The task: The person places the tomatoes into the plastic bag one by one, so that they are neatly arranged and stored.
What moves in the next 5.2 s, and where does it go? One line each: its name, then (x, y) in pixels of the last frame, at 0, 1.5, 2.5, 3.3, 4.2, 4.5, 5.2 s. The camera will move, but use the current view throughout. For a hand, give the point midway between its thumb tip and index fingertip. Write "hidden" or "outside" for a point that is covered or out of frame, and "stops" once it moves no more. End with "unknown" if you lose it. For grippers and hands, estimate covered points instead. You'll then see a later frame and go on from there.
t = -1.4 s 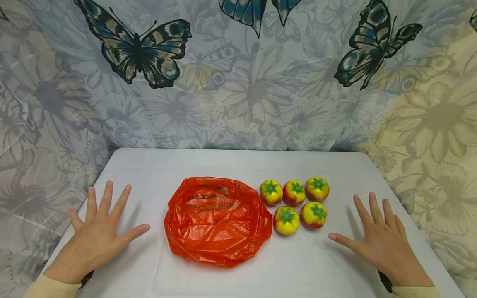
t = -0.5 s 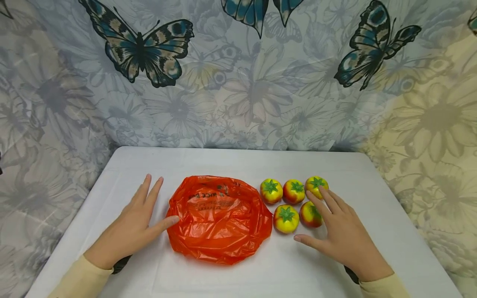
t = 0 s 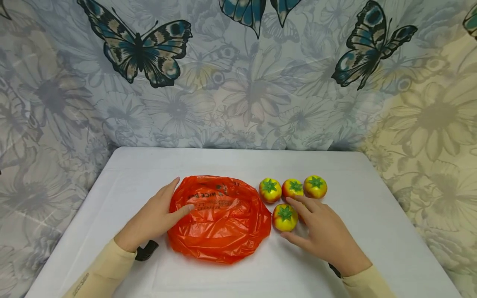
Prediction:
yellow-red tomato: (285, 218) (266, 199) (201, 192) (196, 197) stops
right hand: (291, 218) (267, 202) (200, 191) (196, 197) (211, 191) (255, 194) (313, 211)

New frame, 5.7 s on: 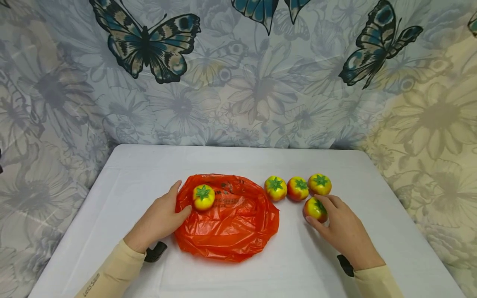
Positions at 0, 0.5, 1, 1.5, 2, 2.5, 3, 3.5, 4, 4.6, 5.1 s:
yellow-red tomato: (315, 210) (314, 210) (303, 198) (268, 187) (236, 187) (227, 191) stops
right hand: (318, 210) (318, 209) (307, 200) (270, 190) (238, 190) (229, 193) (226, 195) (226, 195) (226, 196) (231, 192) (288, 176)

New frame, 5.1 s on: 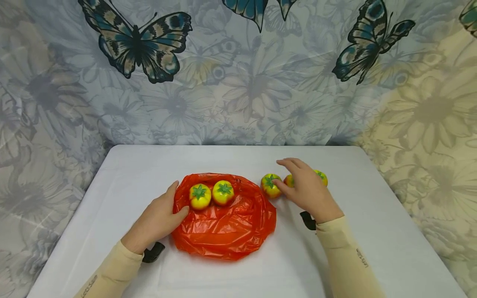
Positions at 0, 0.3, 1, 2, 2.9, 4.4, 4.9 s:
yellow-red tomato: (319, 180) (319, 180) (315, 180) (317, 177) (287, 177) (198, 223) (197, 225)
right hand: (282, 173) (309, 171) (318, 176) (319, 175) (289, 177) (197, 226) (196, 228)

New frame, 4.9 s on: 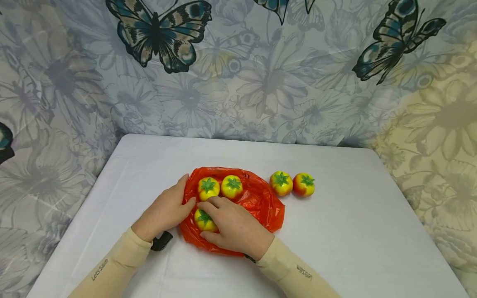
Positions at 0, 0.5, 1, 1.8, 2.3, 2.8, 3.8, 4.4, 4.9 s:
yellow-red tomato: (303, 185) (303, 185) (303, 185) (303, 185) (303, 185) (306, 184) (311, 180) (305, 177) (274, 189)
right hand: (205, 222) (206, 222) (207, 221) (288, 181) (307, 179) (307, 181) (313, 177) (306, 176) (272, 190)

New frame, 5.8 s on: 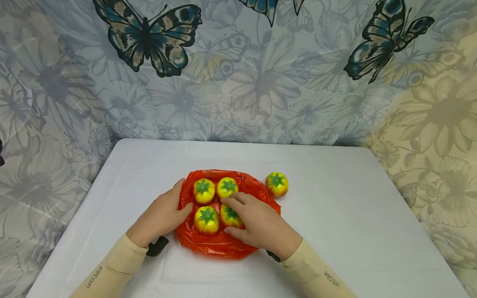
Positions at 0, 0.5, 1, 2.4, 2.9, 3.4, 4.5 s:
right hand: (230, 218) (226, 225) (227, 228) (268, 184) (280, 181) stops

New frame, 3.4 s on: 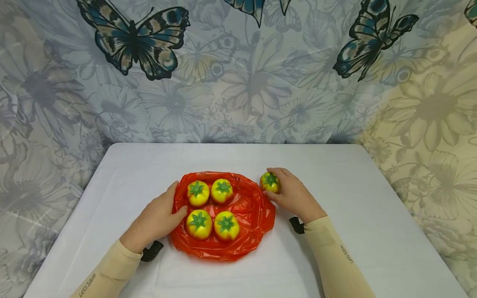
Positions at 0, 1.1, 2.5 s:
yellow-red tomato: (270, 183) (271, 179) (246, 192)
right hand: (273, 182) (273, 178) (246, 194)

